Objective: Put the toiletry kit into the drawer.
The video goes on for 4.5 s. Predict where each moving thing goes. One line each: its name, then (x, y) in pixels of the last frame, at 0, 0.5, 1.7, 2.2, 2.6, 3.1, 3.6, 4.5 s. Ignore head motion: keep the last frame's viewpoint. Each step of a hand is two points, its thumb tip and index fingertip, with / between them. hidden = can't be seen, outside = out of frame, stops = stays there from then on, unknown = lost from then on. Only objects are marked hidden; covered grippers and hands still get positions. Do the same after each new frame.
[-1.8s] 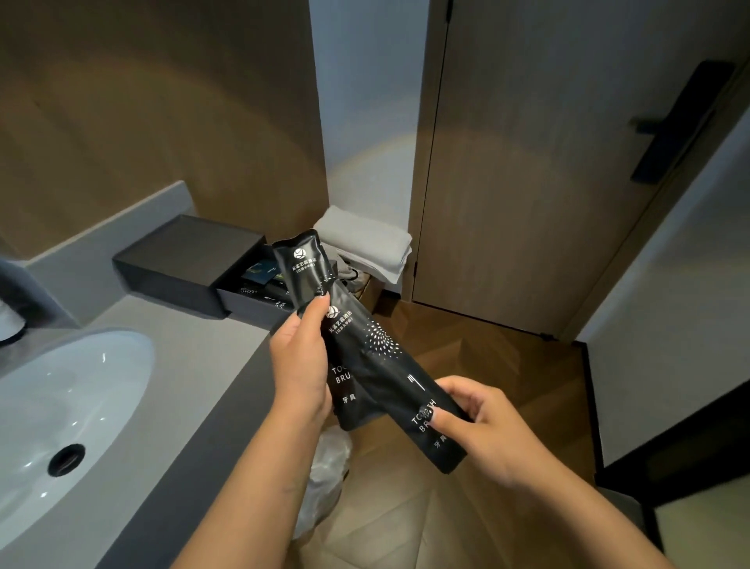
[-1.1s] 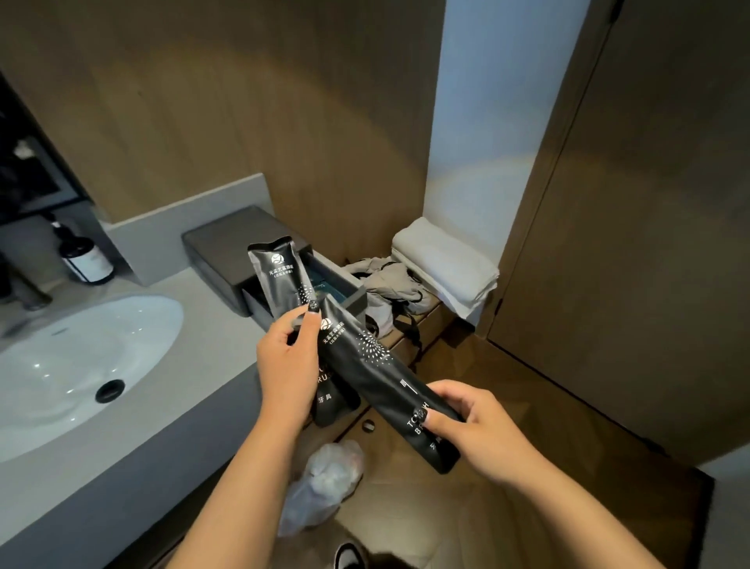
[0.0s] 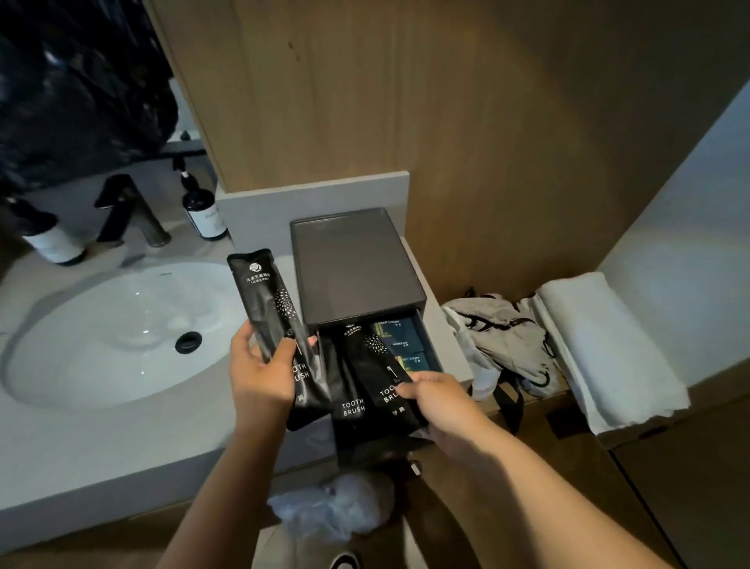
black toothbrush packet: (379, 370) (353, 378) (354, 345) (356, 367) (358, 381) (353, 382) (347, 374) (339, 349)
black toothbrush packet: (281, 334) (263, 362) (330, 366) (390, 384) (412, 388) (387, 376) (376, 377) (365, 368)
left hand: (290, 341)/(270, 322) (274, 367)/(263, 350) (337, 367)/(331, 356) (377, 365)/(371, 358) (350, 383)/(316, 357) (349, 390)/(315, 340) (351, 383)/(342, 348) (353, 393)/(334, 354)
right hand: (394, 394)/(391, 383) (371, 390)/(366, 386) (364, 376)/(359, 384) (404, 421)/(392, 405) (429, 417)/(421, 399) (398, 397)/(391, 378) (400, 380)/(390, 378) (382, 378)/(371, 342)

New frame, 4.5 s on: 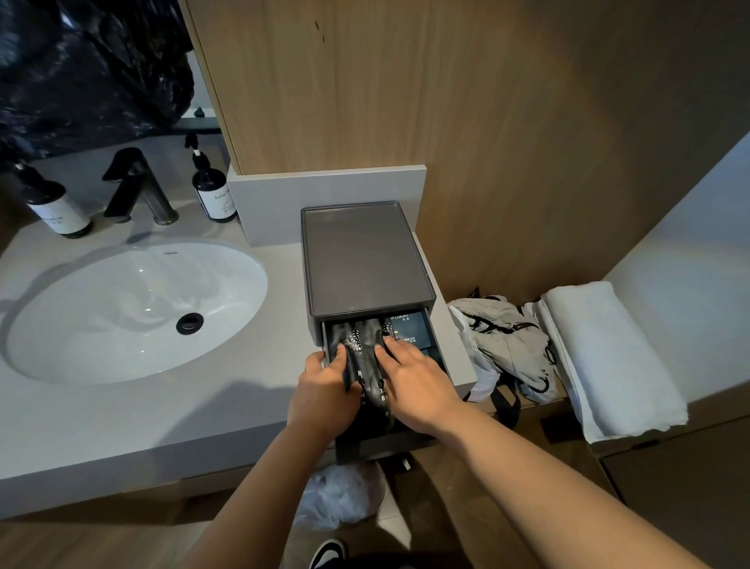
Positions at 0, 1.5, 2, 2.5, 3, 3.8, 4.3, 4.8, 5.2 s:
black toothbrush packet: (343, 343) hidden (312, 384) hidden hidden hidden hidden hidden hidden
black toothbrush packet: (369, 364) hidden (336, 382) hidden hidden hidden hidden hidden hidden
left hand: (355, 387)/(338, 347) (205, 432)/(164, 400) outside outside outside outside outside outside outside
right hand: (386, 375)/(376, 338) (269, 413)/(264, 351) (34, 448)/(79, 381) outside outside outside outside outside outside

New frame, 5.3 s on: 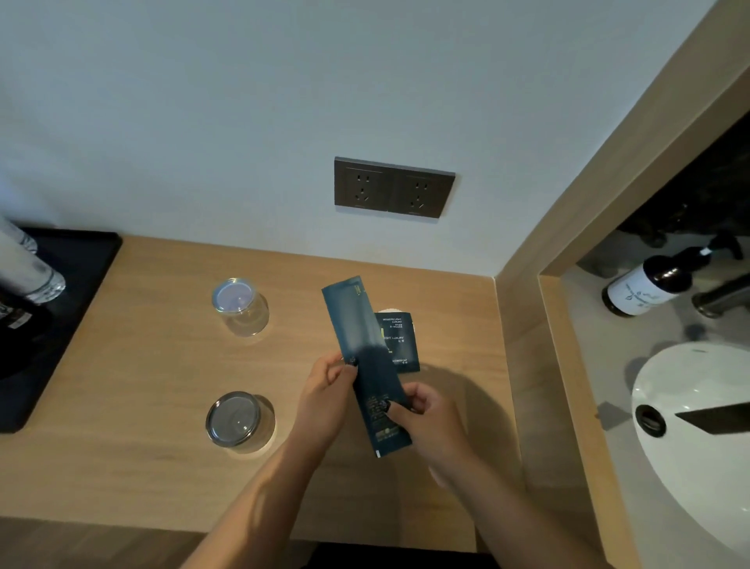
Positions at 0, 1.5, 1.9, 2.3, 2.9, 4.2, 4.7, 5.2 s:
long teal comb packet: (368, 365) (307, 346) (316, 364) (361, 394) outside outside outside outside
square teal sachet: (400, 340) (389, 342) (393, 335) (415, 389) outside outside outside outside
left hand: (352, 366)/(352, 356) (303, 340)/(309, 329) (307, 349)/(293, 311) (365, 376)/(386, 375) outside outside outside outside
right hand: (389, 408)/(386, 400) (386, 355)/(396, 340) (391, 351)/(397, 338) (415, 411)/(422, 379) outside outside outside outside

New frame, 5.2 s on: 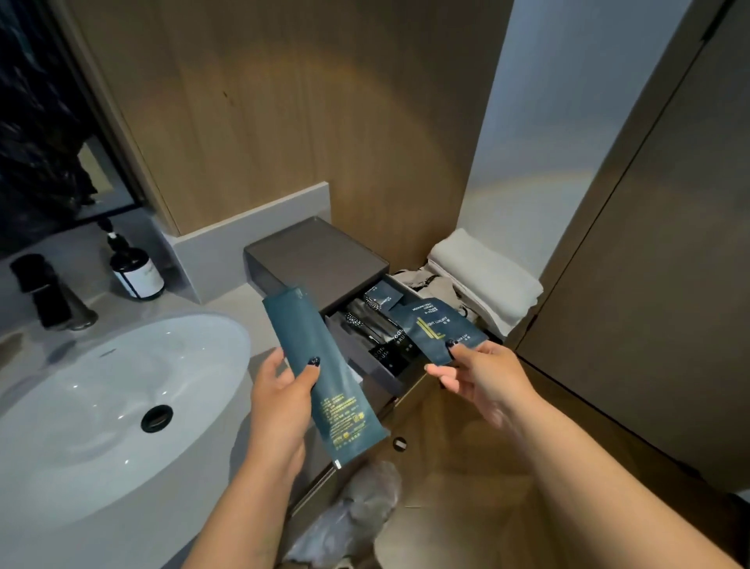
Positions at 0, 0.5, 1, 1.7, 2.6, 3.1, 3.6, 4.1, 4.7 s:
long teal comb packet: (323, 375) (314, 307) (358, 277) (411, 311) (412, 321) (409, 313) (412, 313) (403, 313) (401, 314)
square teal sachet: (437, 331) (398, 306) (431, 271) (457, 251) (462, 254) (467, 260) (460, 265) (443, 275) (399, 297)
left hand: (316, 362)/(297, 340) (317, 283)/(320, 285) (349, 264)/(363, 254) (404, 304)/(402, 297) (403, 319)/(400, 311) (396, 306)/(376, 298) (399, 302)/(375, 300) (408, 331)/(374, 302) (371, 320)/(353, 297)
right hand: (451, 348)/(455, 349) (405, 318)/(409, 312) (439, 283)/(438, 275) (479, 255)/(470, 248) (486, 259)/(481, 252) (491, 264)/(483, 259) (485, 269)/(475, 264) (469, 277)/(459, 275) (414, 303)/(409, 303)

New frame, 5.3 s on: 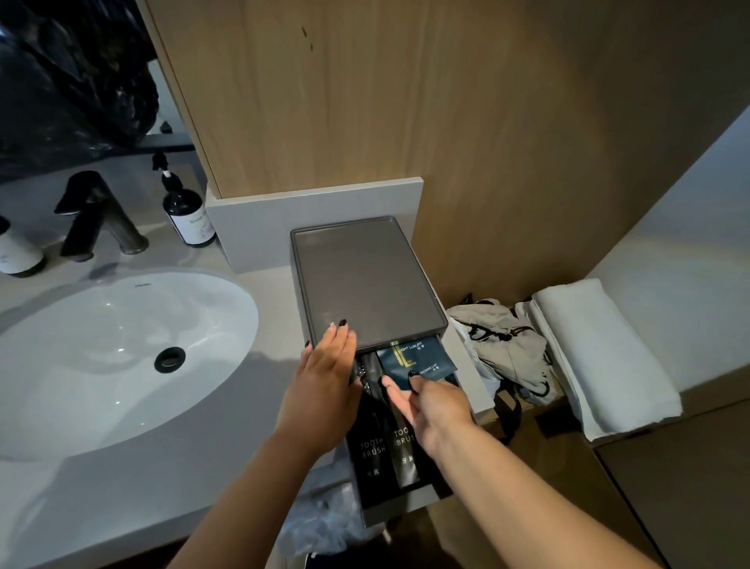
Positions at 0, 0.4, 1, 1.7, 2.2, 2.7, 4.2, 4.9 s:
dark gray amenity box drawer: (404, 428) (404, 428) (404, 428) (404, 428) (404, 428) (404, 428) (395, 386) (389, 357)
left hand: (355, 378)/(350, 333) (355, 382)/(354, 328) (388, 400)/(353, 319) (336, 385)/(352, 358) (375, 398)/(373, 353) (375, 389)/(366, 347) (395, 425)/(321, 358) (364, 355)/(303, 301)
right hand: (405, 380)/(415, 374) (405, 369)/(400, 374) (409, 368)/(401, 397) (396, 394)/(398, 363) (402, 458)/(423, 415) (409, 453)/(409, 428) (427, 409)/(452, 344) (404, 341)/(434, 294)

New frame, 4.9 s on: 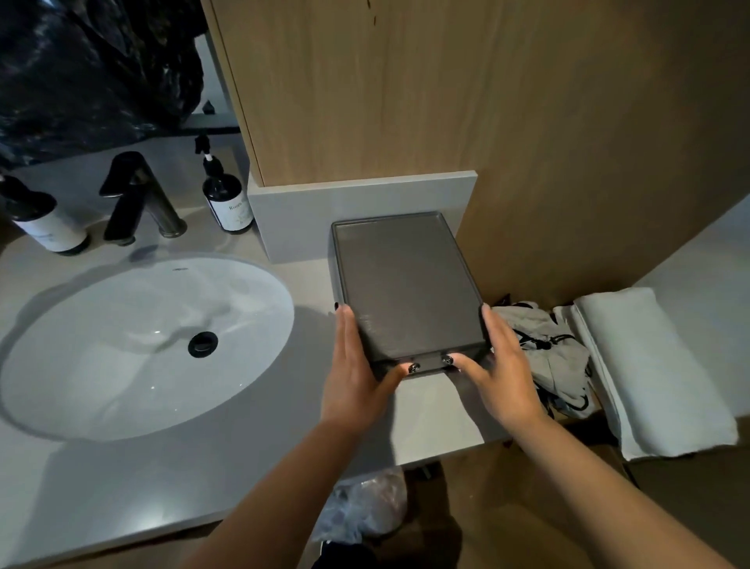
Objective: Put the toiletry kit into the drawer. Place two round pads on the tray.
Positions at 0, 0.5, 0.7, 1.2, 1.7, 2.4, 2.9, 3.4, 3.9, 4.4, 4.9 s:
dark gray amenity box drawer: (428, 364) (424, 361) (405, 353) (405, 353) (405, 353) (405, 353) hidden hidden hidden hidden hidden
left hand: (406, 363)/(346, 303) (400, 359)/(350, 305) (393, 361)/(356, 313) (349, 479)/(306, 405) outside outside outside outside outside outside outside
right hand: (450, 351)/(484, 302) (447, 354)/(481, 303) (444, 356)/(474, 295) (412, 445)/(400, 351) outside/(164, 485) outside outside outside outside outside outside

